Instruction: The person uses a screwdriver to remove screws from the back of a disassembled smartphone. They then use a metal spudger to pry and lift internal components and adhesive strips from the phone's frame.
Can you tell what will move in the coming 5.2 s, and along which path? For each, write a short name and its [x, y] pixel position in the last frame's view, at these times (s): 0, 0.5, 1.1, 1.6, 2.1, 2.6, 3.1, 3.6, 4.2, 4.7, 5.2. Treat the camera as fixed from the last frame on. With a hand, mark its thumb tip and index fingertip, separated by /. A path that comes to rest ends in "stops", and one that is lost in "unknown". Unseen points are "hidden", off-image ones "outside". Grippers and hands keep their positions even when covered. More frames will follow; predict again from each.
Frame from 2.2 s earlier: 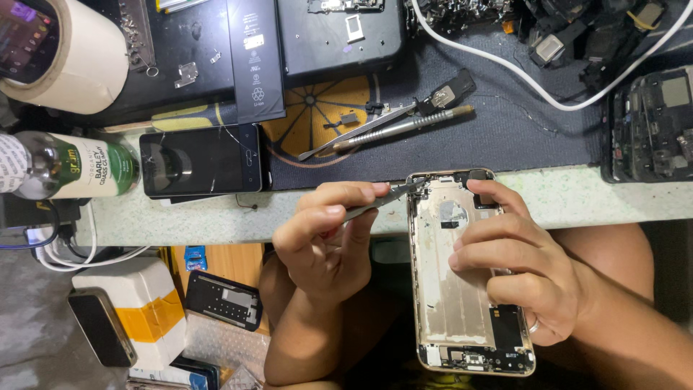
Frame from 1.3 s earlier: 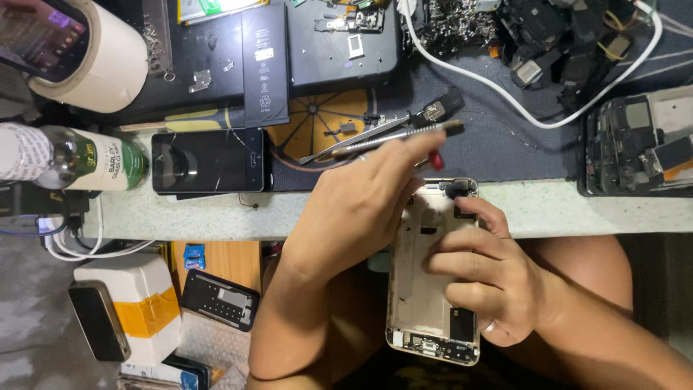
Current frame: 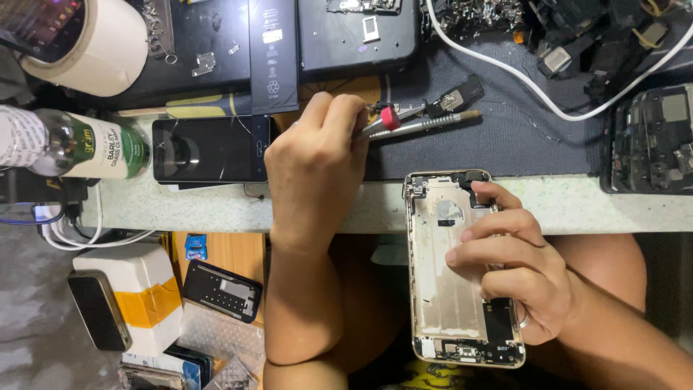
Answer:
opened gold smartphone back housing: [463, 269] [460, 265] [468, 268] [465, 270] [452, 273] [422, 273] [422, 272] [416, 267] [408, 238] [416, 227] [418, 215]
precision screwdriver with red cap: [363, 131] [394, 213] [393, 225] [355, 183] [327, 192] [327, 188] [328, 202] [343, 200] [355, 312] [391, 260] [367, 257]
left hand: [362, 124]/[355, 117] [405, 213]/[420, 176] [392, 221]/[419, 193] [382, 186]/[376, 161] [344, 198]/[316, 177] [353, 193]/[316, 173] [344, 207]/[276, 183] [352, 207]/[285, 195] [392, 323]/[372, 299] [432, 280]/[407, 266] [379, 307]/[377, 276]
right hand: [476, 298]/[485, 283] [463, 298]/[483, 279] [467, 287]/[493, 276] [468, 287]/[489, 275] [450, 284]/[457, 282] [422, 274]/[412, 291] [423, 274]/[418, 287] [422, 291]/[407, 287] [413, 277]/[400, 262] [408, 270]/[397, 255] [422, 260]/[405, 240]

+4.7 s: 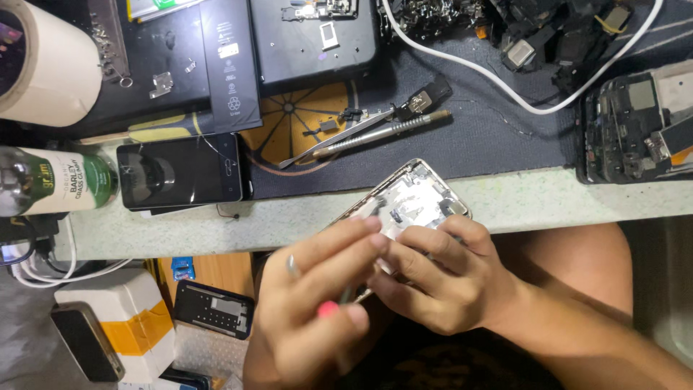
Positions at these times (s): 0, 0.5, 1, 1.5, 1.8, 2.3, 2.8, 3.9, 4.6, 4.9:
opened gold smartphone back housing: [390, 236] [390, 225] [392, 268] [411, 283] [419, 289] stops
precision screwdriver with red cap: [349, 289] [338, 276] [285, 293] [322, 265] [349, 265] [359, 258] [367, 256] [394, 265] stops
left hand: [395, 304]/[364, 296] [355, 326]/[348, 297] [291, 307]/[218, 338] [345, 271]/[288, 282] [372, 280]/[325, 311] [378, 269]/[336, 295] [382, 276]/[348, 295] [400, 311]/[400, 319] [405, 327]/[419, 309] [406, 321]/[416, 308]
right hand: [385, 281]/[373, 267] [398, 270]/[378, 252] [430, 257]/[425, 265] [435, 254]/[445, 259] [443, 259]/[450, 261] [432, 262]/[445, 261] [432, 263]/[445, 261] [434, 269]/[446, 266] [433, 280]/[447, 271] [431, 284]/[447, 271]

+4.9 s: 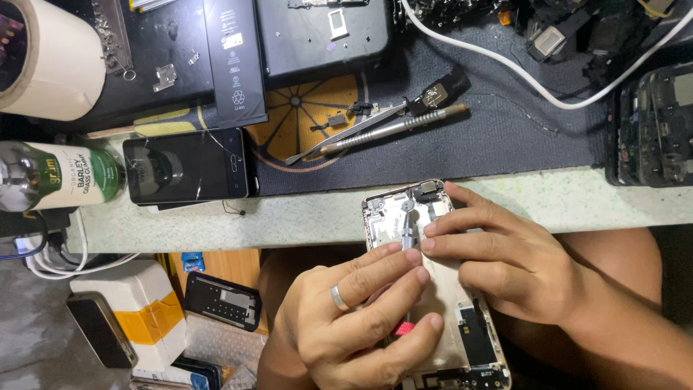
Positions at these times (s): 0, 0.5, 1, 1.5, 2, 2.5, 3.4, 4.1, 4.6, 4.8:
opened gold smartphone back housing: [434, 290] [437, 290] [434, 292] [427, 283] [425, 280] [434, 285] stops
precision screwdriver with red cap: [408, 263] [410, 261] [436, 268] [423, 266] [418, 261] [418, 262] [397, 267] [403, 265] [427, 269] [429, 271]
left hand: [422, 323]/[432, 311] [420, 329]/[438, 306] [451, 337]/[491, 328] [436, 323]/[431, 326] [443, 319]/[438, 323] [429, 307]/[426, 327] [406, 276]/[393, 321] [401, 285]/[403, 314] [434, 307]/[434, 336] [436, 316]/[440, 350]
right hand: [449, 282]/[466, 269] [450, 278]/[469, 268] [460, 279]/[463, 272] [460, 292]/[460, 268] [459, 283]/[459, 263] [459, 278]/[466, 265] [456, 276]/[467, 267] [456, 277]/[467, 265] [460, 276]/[468, 266] [460, 273]/[467, 265]

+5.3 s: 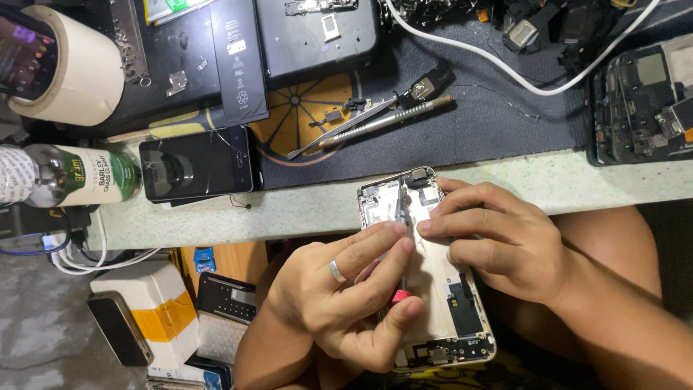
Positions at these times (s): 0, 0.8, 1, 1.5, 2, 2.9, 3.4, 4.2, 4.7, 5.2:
precision screwdriver with red cap: [403, 242] [412, 247] [411, 245] [402, 242] [350, 229] [335, 188] [361, 236] [365, 234] [371, 241] [375, 244]
left hand: [403, 284]/[402, 300] [428, 291]/[415, 314] [423, 287]/[417, 309] [415, 278]/[403, 251] [364, 229]/[327, 238] [327, 191]/[281, 174] [355, 248]/[349, 250] [359, 252]/[357, 251] [376, 242]/[356, 277] [377, 258]/[369, 287]

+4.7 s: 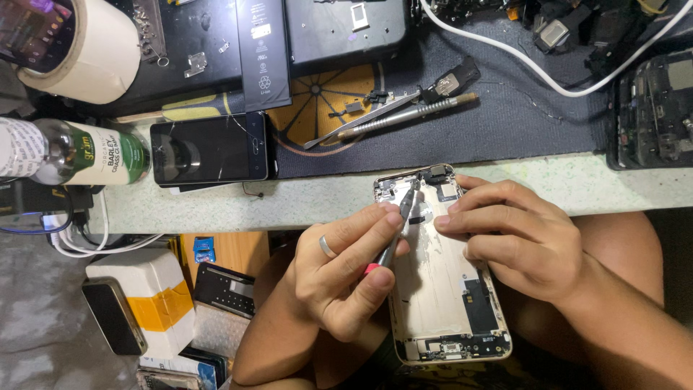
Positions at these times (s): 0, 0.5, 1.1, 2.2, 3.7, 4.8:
precision screwdriver with red cap: [393, 231] [399, 233] [400, 234] [432, 244] [439, 235] [445, 233]
left hand: [395, 233]/[382, 265] [396, 249]/[396, 275] [404, 258]/[401, 271] [450, 290]/[441, 302] [455, 290]/[436, 299] [456, 279]/[432, 293]

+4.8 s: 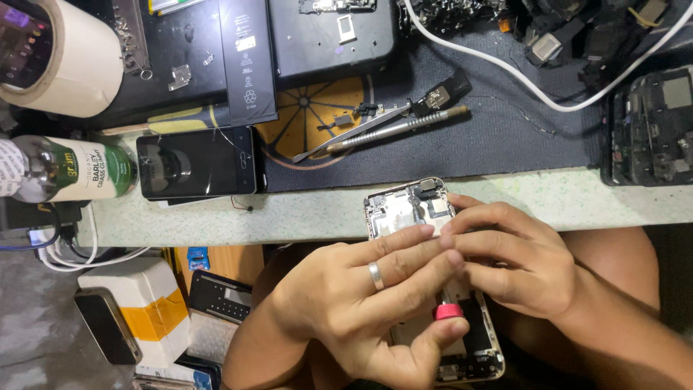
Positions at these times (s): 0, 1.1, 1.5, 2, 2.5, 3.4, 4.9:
precision screwdriver with red cap: [435, 258] [435, 254] [432, 251] [426, 253] [428, 261] [424, 253] [347, 275]
left hand: [448, 305]/[423, 321] [449, 299]/[427, 319] [448, 297]/[441, 314] [450, 300]/[455, 321] [453, 316]/[431, 320] [427, 290]/[431, 309] [359, 279]/[283, 305]
right hand: [451, 275]/[461, 264] [456, 282]/[463, 262] [456, 282]/[461, 262] [456, 277]/[460, 263] [457, 281]/[460, 265] [454, 279]/[459, 261] [462, 285]/[471, 275]

